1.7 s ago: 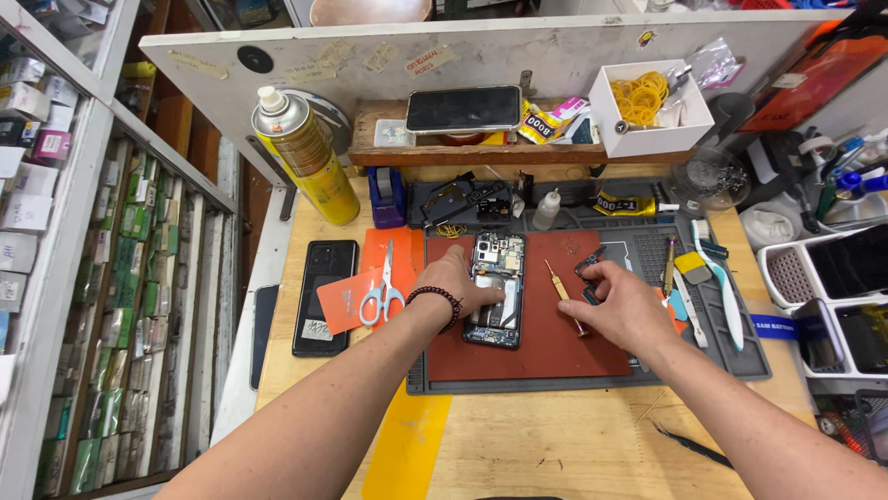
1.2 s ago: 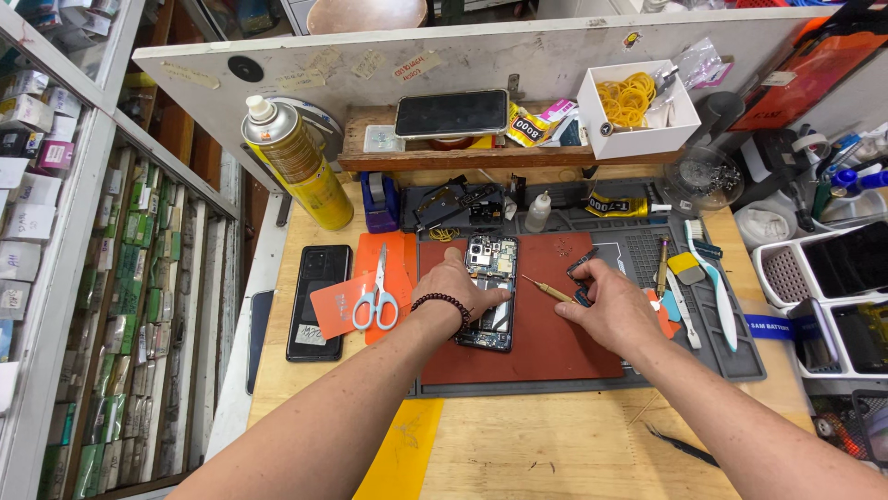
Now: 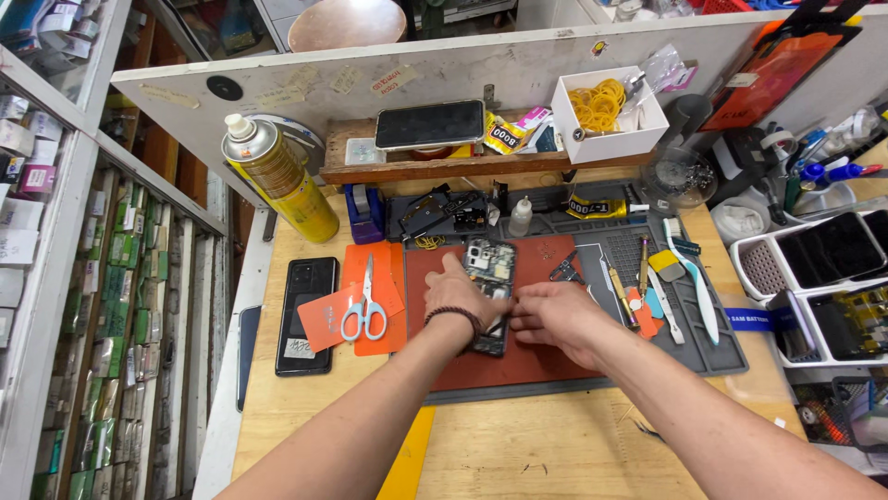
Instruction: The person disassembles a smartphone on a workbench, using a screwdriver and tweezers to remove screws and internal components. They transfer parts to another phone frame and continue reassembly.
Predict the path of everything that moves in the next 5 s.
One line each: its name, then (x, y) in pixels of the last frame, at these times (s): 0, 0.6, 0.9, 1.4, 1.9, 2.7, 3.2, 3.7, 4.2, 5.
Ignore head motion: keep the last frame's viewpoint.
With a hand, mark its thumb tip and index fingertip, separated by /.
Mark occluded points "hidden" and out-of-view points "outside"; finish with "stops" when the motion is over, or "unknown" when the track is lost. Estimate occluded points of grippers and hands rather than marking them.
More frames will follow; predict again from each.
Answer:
opened smartphone frame: (488, 294) (499, 259) (503, 253) (484, 277) (477, 322) (472, 329) (488, 294) (493, 293) (494, 292) (480, 314)
SIM ejector pin: hidden hidden hidden hidden hidden hidden (571, 221) (535, 231) (537, 232) (531, 261)
phone motherboard: (491, 261) (505, 229) (505, 238) (491, 243) (487, 283) (480, 288) (503, 260) (509, 261) (511, 260) (507, 280)
left hand: (505, 308)/(452, 270) (483, 273)/(489, 261) (480, 266)/(486, 251) (485, 269)/(486, 257) (483, 287)/(482, 293) (476, 294)/(474, 295) (494, 272)/(500, 264) (502, 273)/(507, 265) (504, 272)/(507, 265) (503, 286)/(502, 285)
right hand: (521, 296)/(512, 298) (518, 276)/(511, 271) (526, 267)/(524, 261) (504, 293)/(505, 294) (495, 326)/(495, 332) (633, 314)/(635, 304) (578, 232)/(575, 226) (544, 224)/(541, 222) (545, 225)/(542, 223) (535, 251)/(535, 256)

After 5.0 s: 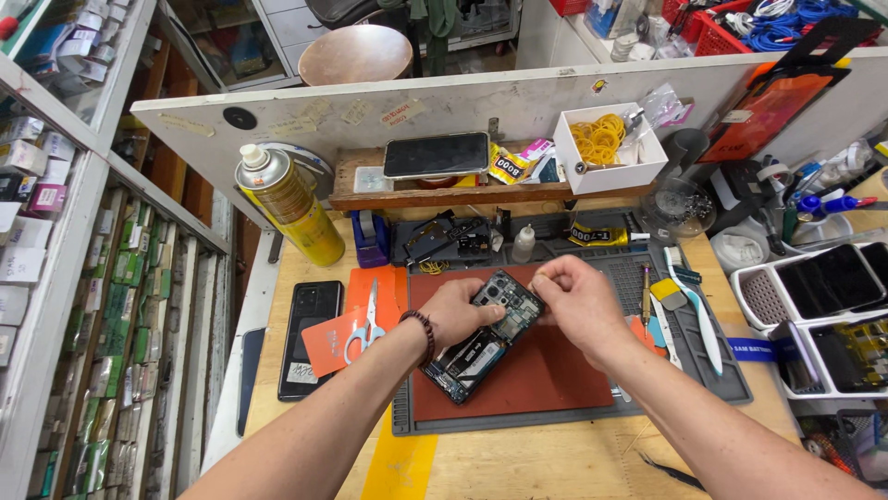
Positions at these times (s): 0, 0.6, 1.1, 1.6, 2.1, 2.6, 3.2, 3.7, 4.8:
opened smartphone frame: (481, 337) (471, 351) (471, 350) (474, 347) (463, 332) (475, 337) (476, 335) stops
SIM ejector pin: (533, 285) hidden hidden hidden hidden hidden (630, 297) hidden hidden
SIM card tray: hidden hidden hidden (541, 326) (610, 279) (601, 264) stops
silver tweezers: (607, 361) (607, 361) (607, 361) (607, 361) (607, 361) (607, 361) (607, 361) (607, 361) (609, 382)
phone motherboard: (509, 304) (505, 326) (506, 327) (510, 322) (488, 296) (481, 295) (483, 295) stops
left hand: (505, 310)/(504, 308) (497, 335)/(491, 328) (497, 336)/(492, 322) (505, 329)/(497, 323) (483, 302)/(480, 304) (479, 300)/(481, 300) (480, 311)/(481, 301) (481, 313)/(485, 303) (478, 319)/(478, 303)
right hand: (537, 275)/(537, 280) (534, 326)/(531, 333) (541, 331)/(543, 337) (547, 316)/(544, 324) (623, 281)/(620, 284) (618, 258)/(616, 261) (629, 303)/(630, 295) (622, 294)/(622, 278) (602, 321)/(615, 331)

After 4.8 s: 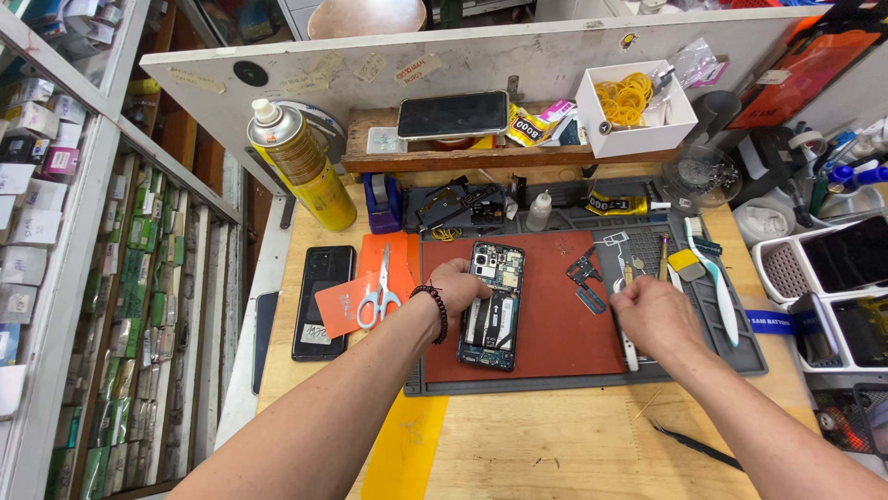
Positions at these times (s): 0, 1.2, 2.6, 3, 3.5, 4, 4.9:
silver tweezers: (627, 343) (529, 296) (505, 294) (506, 291) (519, 293) (536, 262) (535, 257)
left hand: (488, 290)/(488, 275) (505, 327)/(501, 293) (485, 290)/(465, 280) (493, 305)/(471, 285) (497, 301)/(469, 291) stops
right hand: (614, 295)/(626, 305) (528, 305)/(531, 303) (510, 304)/(519, 301) (513, 303)/(521, 296) (525, 296)/(529, 297) (540, 266)/(541, 267) (539, 261)/(538, 260)

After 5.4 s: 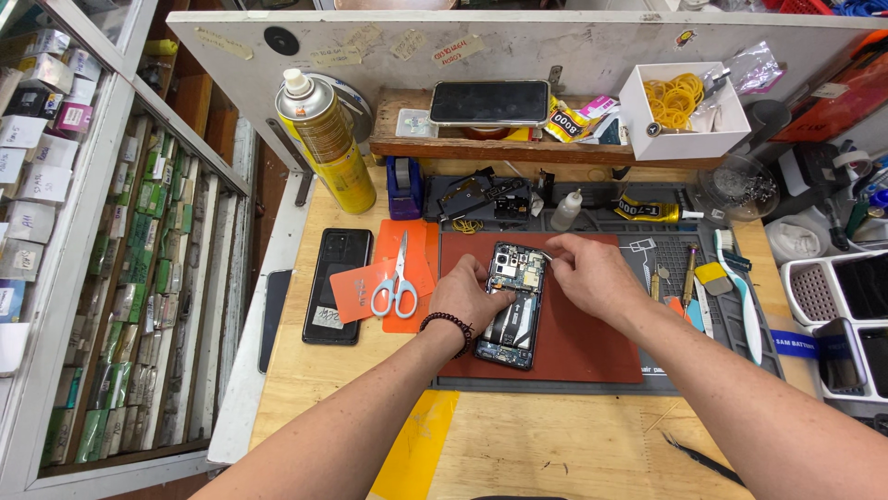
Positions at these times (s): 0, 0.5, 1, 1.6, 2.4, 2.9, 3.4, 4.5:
opened smartphone frame: (511, 306) (514, 302) (507, 291) (505, 291) (516, 297) (523, 298) (518, 295) (492, 295)
silver tweezers: (549, 257) (558, 263) (560, 271) (557, 270) (568, 275) (581, 277) (577, 274) (547, 272)
phone motherboard: (519, 267) (518, 267) (524, 264) (522, 263) (531, 265) (539, 267) (535, 267) (511, 263)
left hand: (511, 300)/(481, 281) (537, 345)/(495, 273) (527, 316)/(486, 249) (522, 323)/(495, 275) (525, 332)/(525, 279) (537, 337)/(540, 291) (534, 337)/(536, 295) (467, 255)/(468, 246)
right hand: (555, 258)/(550, 245) (563, 269)/(560, 272) (564, 274)/(559, 279) (557, 273)/(553, 282) (570, 275)/(569, 282) (583, 282)/(580, 288) (580, 276)/(576, 282) (551, 277)/(551, 277)

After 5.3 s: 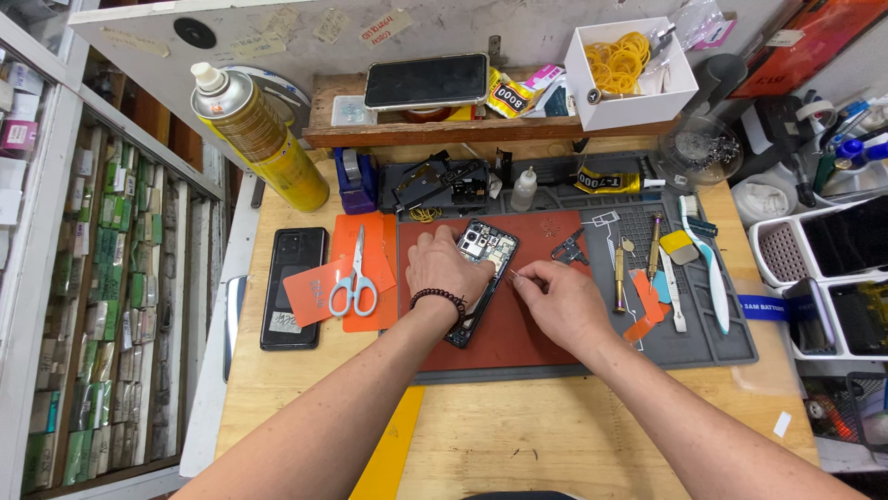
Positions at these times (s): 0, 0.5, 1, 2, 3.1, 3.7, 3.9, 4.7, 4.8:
silver tweezers: (518, 275) (511, 280) (503, 274) (530, 245) (524, 235) (526, 237) (523, 236) (530, 267) (530, 266)
left hand: (488, 266)/(455, 237) (492, 278)/(461, 239) (493, 280)/(461, 240) (509, 292)/(470, 245) (508, 294)/(470, 248) (507, 283)/(470, 248) (506, 275)/(471, 250) stops
right hand: (517, 280)/(520, 282) (511, 286)/(514, 284) (505, 278)/(505, 276) (536, 251)/(536, 241) (529, 238)/(526, 236) (529, 235)/(527, 243) (527, 235)/(527, 238) (533, 275)/(535, 269) (532, 274)/(533, 267)

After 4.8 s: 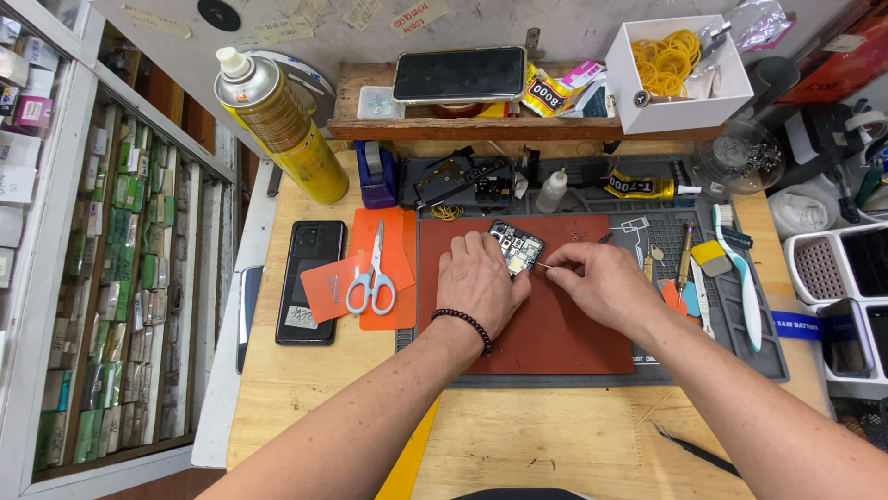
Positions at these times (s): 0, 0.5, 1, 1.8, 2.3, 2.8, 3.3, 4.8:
silver tweezers: (547, 267) (542, 266) (545, 264) (560, 248) (559, 233) (557, 230) (559, 231) (587, 226)
left hand: (524, 275)/(487, 253) (522, 275)/(485, 252) (525, 281)/(484, 245) (523, 277)/(483, 239) (526, 285)/(484, 242) (526, 287)/(482, 250) (526, 295)/(478, 262) (525, 278)/(472, 211)
right hand: (549, 274)/(550, 267) (548, 272)/(552, 265) (549, 270)/(553, 263) (530, 260)/(550, 241) (531, 247)/(542, 247) (531, 245)/(541, 248) (537, 245)/(548, 249) (559, 235)/(563, 236)

